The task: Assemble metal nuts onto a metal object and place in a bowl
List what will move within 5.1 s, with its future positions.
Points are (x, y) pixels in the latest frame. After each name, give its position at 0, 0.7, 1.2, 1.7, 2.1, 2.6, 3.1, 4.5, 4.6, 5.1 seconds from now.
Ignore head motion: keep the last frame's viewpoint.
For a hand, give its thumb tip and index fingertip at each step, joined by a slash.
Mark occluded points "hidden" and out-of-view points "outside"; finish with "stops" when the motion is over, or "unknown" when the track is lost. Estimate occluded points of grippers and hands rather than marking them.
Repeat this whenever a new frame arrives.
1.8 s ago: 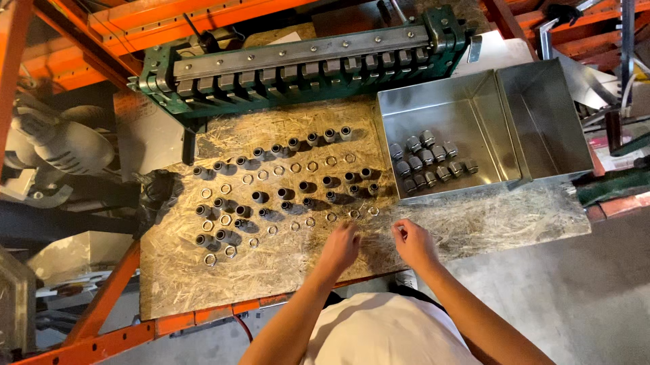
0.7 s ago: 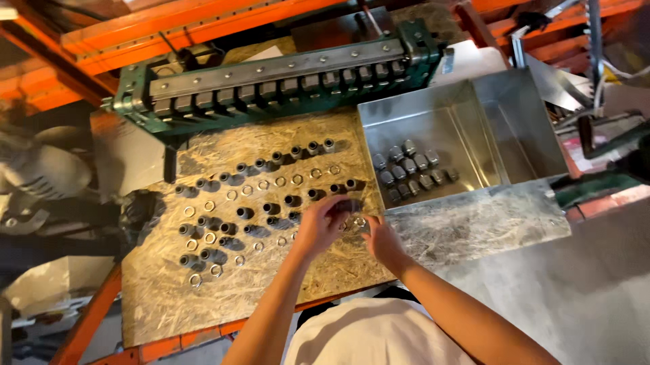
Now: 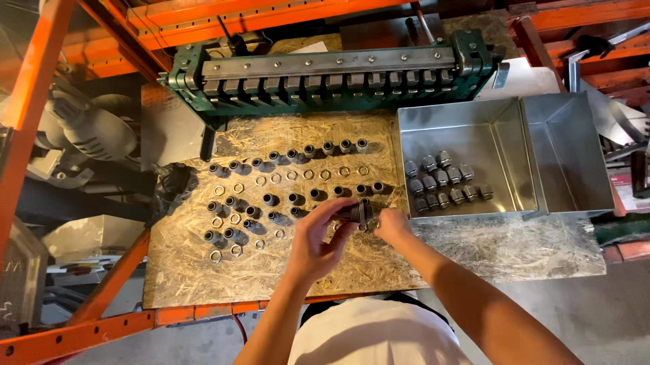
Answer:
gray threaded fitting body: (354, 213) (362, 202) (360, 204) stops
thin silver lock nut: (381, 219) (381, 203) (378, 204) (384, 209) (372, 208) stops
right hand: (375, 231)/(383, 219) (384, 219)/(384, 193) (383, 221)/(380, 197) (377, 219)/(374, 196) (381, 216)/(371, 195) (380, 225)/(376, 200) (379, 218)/(375, 199) (378, 216)/(370, 190) (378, 213)/(369, 187) (381, 214)/(377, 194)

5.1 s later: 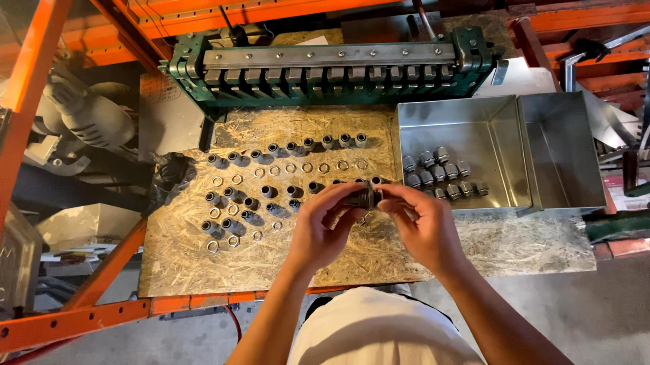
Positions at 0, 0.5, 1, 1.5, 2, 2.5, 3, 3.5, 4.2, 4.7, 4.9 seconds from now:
gray threaded fitting body: (362, 198) (361, 199) (363, 199) (365, 201) (369, 200) (373, 199) (380, 200) stops
thin silver lock nut: (378, 198) (376, 198) (380, 201) (380, 201) (384, 201) (389, 201) (396, 201) stops
left hand: (361, 210)/(361, 186) (359, 210)/(360, 188) (361, 212)/(362, 188) (362, 213)/(363, 189) (366, 214)/(366, 189) (369, 214)/(370, 190) (375, 212)/(378, 188) (376, 212)/(377, 186) (378, 211)/(381, 188) stops
right hand: (382, 205)/(379, 185) (379, 206)/(376, 187) (380, 203)/(374, 188) (382, 208)/(376, 194) (381, 220)/(379, 190) (388, 216)/(383, 195) (403, 197)/(391, 187) (402, 191)/(395, 198) (397, 202)/(395, 193) (400, 206)/(392, 197) (398, 210)/(390, 193)

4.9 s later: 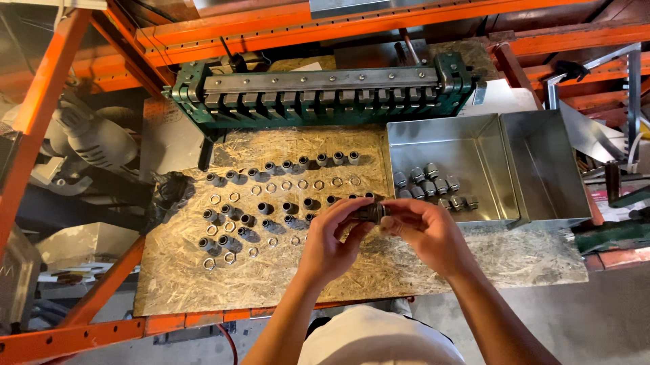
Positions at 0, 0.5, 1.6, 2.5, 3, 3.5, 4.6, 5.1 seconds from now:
gray threaded fitting body: (371, 212) (373, 215) (396, 206) (462, 218) (421, 193) (394, 193) (394, 199) (393, 201)
thin silver lock nut: (383, 213) (384, 213) hidden (468, 220) (432, 193) (400, 193) (399, 199) (398, 201)
gray domed cap nut: (370, 196) (370, 196) hidden hidden (391, 186) (376, 191) (376, 200) (379, 200)
left hand: (369, 224)/(372, 201) (373, 226)/(377, 205) (396, 214)/(402, 196) (370, 197)/(371, 199) (391, 193)/(388, 171) (377, 203)/(375, 176) (377, 217)/(374, 173) (380, 210)/(377, 185)
right hand: (386, 220)/(379, 205) (384, 221)/(382, 209) (405, 204)/(400, 197) (476, 227)/(465, 208) (423, 206)/(431, 179) (393, 212)/(398, 182) stops

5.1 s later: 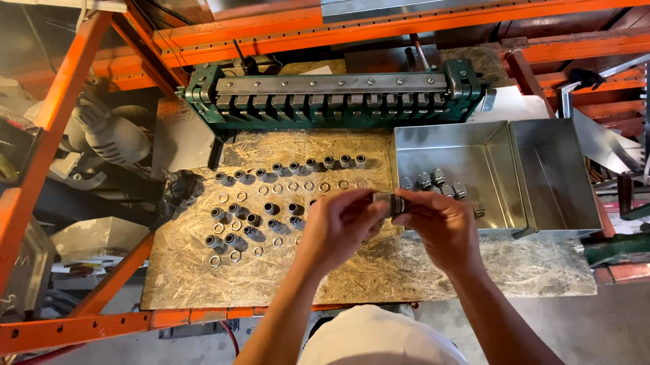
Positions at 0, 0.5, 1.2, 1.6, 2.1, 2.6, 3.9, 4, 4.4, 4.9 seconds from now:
gray threaded fitting body: (397, 205) (400, 206) (401, 209) (399, 213) (401, 217) (398, 213) (474, 184) (475, 189) (473, 190) (472, 185)
gray domed cap nut: (383, 204) (387, 207) (390, 208) (389, 213) (392, 216) (388, 212) hidden hidden (470, 185) (470, 180)
left hand: (383, 213)/(381, 189) (383, 218)/(384, 187) (383, 216)/(389, 194) (386, 218)/(389, 202) (388, 215)/(391, 205) (387, 217)/(388, 201) (367, 257)/(369, 256) (366, 262)/(368, 265) (365, 265)/(360, 276) (370, 216)/(364, 218)
right hand: (397, 219)/(403, 191) (397, 221)/(402, 192) (395, 226)/(403, 198) (393, 230)/(400, 201) (398, 232)/(402, 203) (393, 231)/(399, 202) (469, 179)/(480, 188) (468, 182)/(481, 192) (468, 182)/(485, 192) (434, 206)/(435, 199)

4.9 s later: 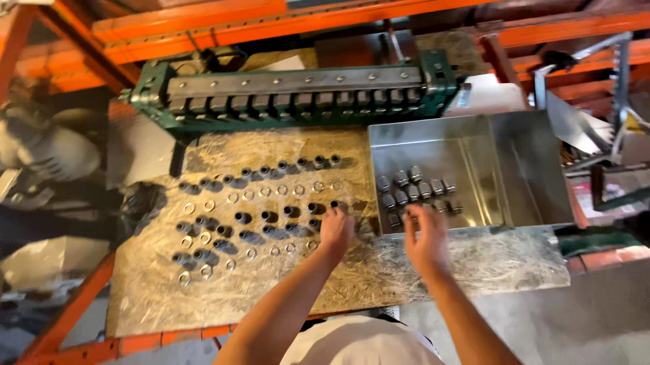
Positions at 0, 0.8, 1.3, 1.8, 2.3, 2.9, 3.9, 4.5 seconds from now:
gray threaded fitting body: (333, 224) (326, 227) (291, 249) (289, 250) (293, 239) (317, 233) (320, 232) (326, 233)
thin silver lock nut: (335, 246) (335, 246) (335, 246) (335, 240) (334, 234) (336, 232) (337, 231) (343, 233)
left hand: (347, 222)/(340, 223) (328, 232)/(330, 222) (295, 262)/(295, 240) (294, 262)/(293, 241) (300, 250)/(294, 233) (323, 252)/(317, 224) (323, 253)/(317, 223) (330, 251)/(324, 223)
right hand: (409, 216)/(410, 209) (367, 270)/(367, 268) (337, 259)/(344, 239) (335, 257)/(340, 251) (330, 242)/(335, 237) (340, 250)/(336, 224) (342, 238)/(332, 218) (344, 229)/(337, 219)

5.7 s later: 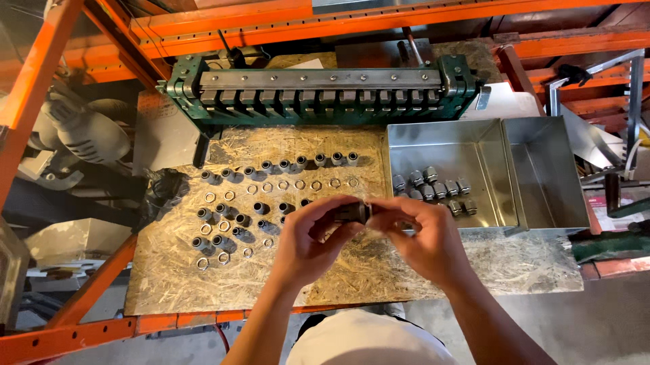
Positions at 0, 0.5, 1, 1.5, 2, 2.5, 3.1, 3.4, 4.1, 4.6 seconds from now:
gray threaded fitting body: (353, 212) (360, 213) (360, 210) (364, 212) (362, 213) (365, 216) (364, 213) (367, 216) (411, 202) (439, 204)
left hand: (359, 227)/(355, 201) (364, 226)/(360, 200) (365, 224)/(362, 200) (369, 225)/(366, 202) (367, 228)/(364, 204) (368, 226)/(368, 201) (369, 226)/(366, 203) (372, 225)/(371, 202) (357, 194)/(359, 184) (352, 204)/(350, 203)
right hand: (372, 224)/(366, 200) (382, 213)/(371, 205) (385, 217)/(377, 207) (387, 214)/(379, 209) (383, 220)/(377, 206) (375, 220)/(374, 201) (380, 222)/(375, 205) (380, 220)/(376, 204) (417, 201)/(405, 191) (453, 204)/(432, 189)

